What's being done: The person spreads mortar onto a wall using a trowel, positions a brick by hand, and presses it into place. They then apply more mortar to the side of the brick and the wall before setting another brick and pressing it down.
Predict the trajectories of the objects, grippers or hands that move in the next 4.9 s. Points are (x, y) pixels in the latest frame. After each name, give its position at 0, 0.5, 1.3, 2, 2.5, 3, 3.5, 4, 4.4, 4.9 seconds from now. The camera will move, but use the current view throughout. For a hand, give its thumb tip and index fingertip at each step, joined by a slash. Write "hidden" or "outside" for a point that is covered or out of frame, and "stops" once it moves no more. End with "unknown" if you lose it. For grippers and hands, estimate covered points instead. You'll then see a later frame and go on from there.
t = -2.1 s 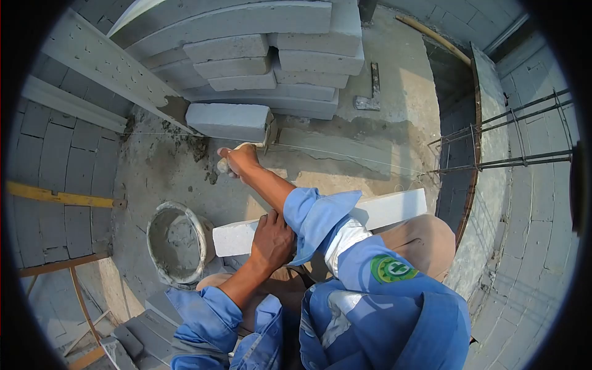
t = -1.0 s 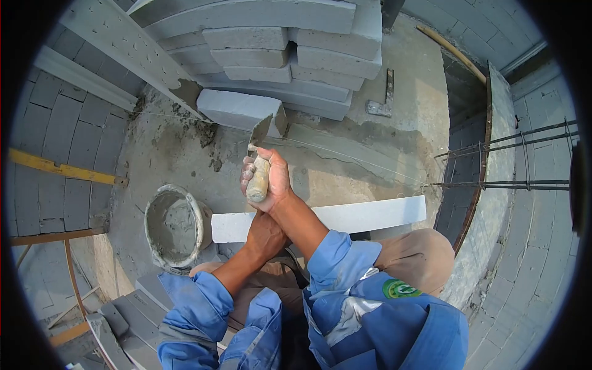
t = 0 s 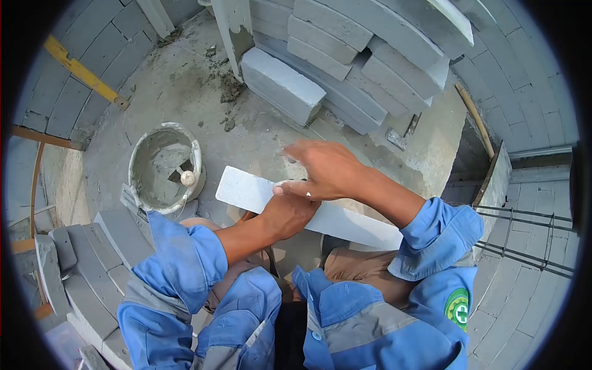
long white concrete block: (314, 213) (336, 204) (392, 154) (377, 151) (374, 152) (373, 154) (371, 153) (374, 155) (382, 155) (382, 157)
left hand: (304, 212)/(313, 196) (305, 202)/(323, 177) (390, 163)/(409, 140) (370, 154)/(388, 134) (365, 156)/(382, 136) (362, 158)/(381, 136) (361, 158)/(380, 137) (361, 158)/(380, 135) (343, 110)/(342, 98) (343, 109)/(333, 102)
right hand: (280, 194)/(290, 153) (376, 244)/(386, 211) (439, 218)/(458, 191) (422, 205)/(434, 180) (414, 205)/(426, 181) stops

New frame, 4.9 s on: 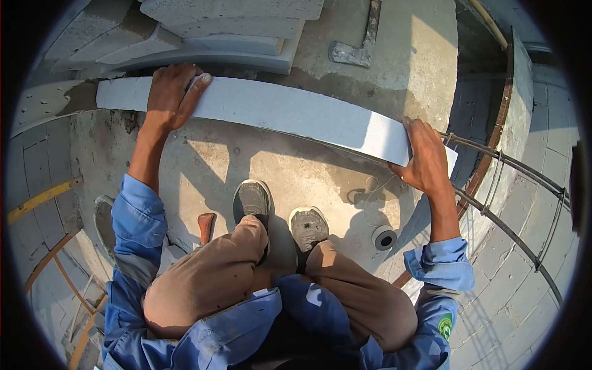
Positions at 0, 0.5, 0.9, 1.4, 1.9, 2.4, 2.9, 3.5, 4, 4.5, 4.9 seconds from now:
long white concrete block: (305, 116) (310, 120) (296, 118) (311, 121) (335, 128) (331, 127) (332, 128) (304, 119) (278, 113) (282, 111) (283, 113)
left hand: (204, 80)/(197, 75) (204, 80)/(196, 73) (201, 80)/(193, 74) (201, 81)/(195, 76) (205, 119)/(203, 72) (186, 117)/(191, 69) (187, 115)/(191, 69) (200, 121)/(192, 68) (167, 85)/(173, 73) (182, 68)/(178, 77) (192, 71)/(176, 76)
right hand: (393, 166)/(404, 122) (391, 171)/(403, 131) (392, 174)/(403, 130) (444, 162)/(468, 150) (431, 187)/(447, 145) (432, 184)/(446, 152) stops

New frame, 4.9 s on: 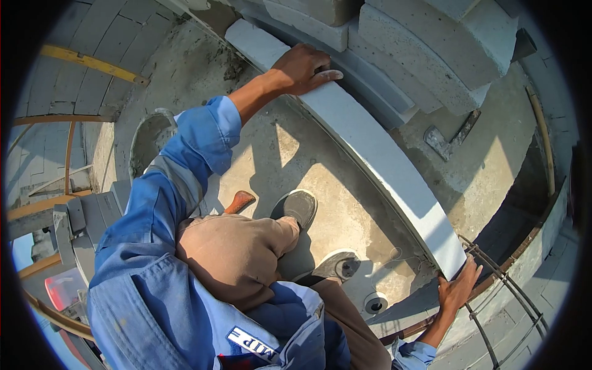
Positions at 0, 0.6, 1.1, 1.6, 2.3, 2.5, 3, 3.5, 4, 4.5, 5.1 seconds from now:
long white concrete block: (381, 159) (383, 158) (392, 172) (406, 189) (403, 184) (404, 184) (399, 179) (388, 165) (394, 168) (405, 188) (393, 175)
left hand: (339, 78)/(319, 70) (339, 75)/(317, 70) (338, 74)/(317, 67) (334, 69)/(312, 65) (334, 71)/(314, 66) (333, 68)/(318, 65) (334, 69)/(319, 66) (336, 72)/(322, 69) (322, 49)/(319, 56) (354, 138)/(369, 105) (372, 185)/(407, 142)

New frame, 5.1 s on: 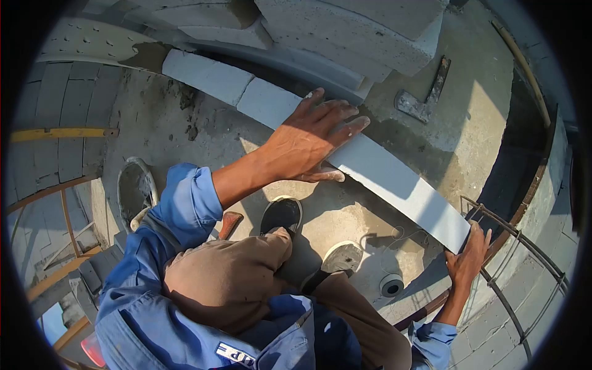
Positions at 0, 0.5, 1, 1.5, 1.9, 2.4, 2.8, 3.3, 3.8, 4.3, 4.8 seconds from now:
long white concrete block: (365, 159) (356, 152) stops
left hand: (341, 179)/(365, 123) (343, 178)/(374, 138) (346, 171)/(373, 135) (345, 169)/(371, 138) (343, 174)/(373, 137) (344, 174)/(371, 138) (346, 192)/(374, 137) (245, 97)/(248, 72) (246, 83)/(255, 76) (250, 78)/(256, 78) (238, 120)/(266, 77)

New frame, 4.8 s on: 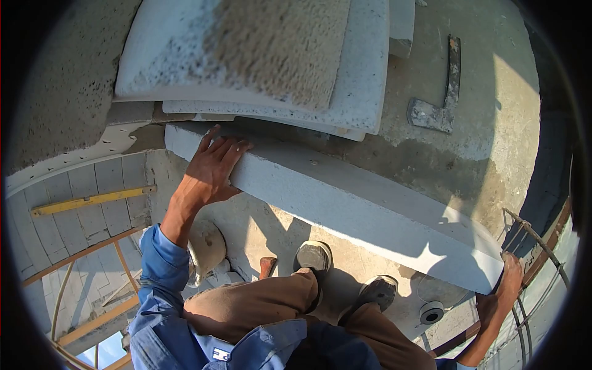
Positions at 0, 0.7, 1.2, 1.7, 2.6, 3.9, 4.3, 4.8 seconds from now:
long white concrete block: (357, 208) (356, 207) (357, 207) (383, 220) (359, 203) (341, 205) (354, 204) (355, 207)
left hand: (239, 189)/(248, 143) (234, 188)/(250, 145) (233, 188)/(250, 144) (232, 185)/(249, 139) (233, 184)/(244, 140) (230, 152)/(225, 128) (250, 144)/(245, 126) (247, 142)/(245, 128)

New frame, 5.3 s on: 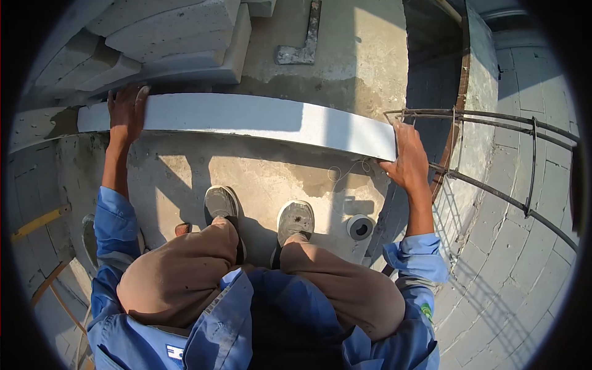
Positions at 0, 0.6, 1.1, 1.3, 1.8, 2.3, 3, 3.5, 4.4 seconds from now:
long white concrete block: (261, 117) (262, 116) (261, 118) (255, 118) (264, 121) (237, 114) (247, 116) (278, 120) (278, 122)
left hand: (142, 93)/(142, 86) (143, 91)/(140, 88) (144, 94)/(142, 88) (146, 94)/(144, 88) (120, 99)/(116, 88) (213, 155)/(198, 117) (215, 144)/(200, 113) (209, 140)/(196, 107) (142, 130)/(148, 88)
right hand: (385, 161)/(395, 121) (389, 168)/(403, 118) (398, 148)/(397, 146) (397, 149)/(397, 151) (403, 152)/(405, 153) (401, 148)/(401, 151) (400, 151)/(404, 152) (403, 148)/(388, 144) (398, 153)/(382, 143)

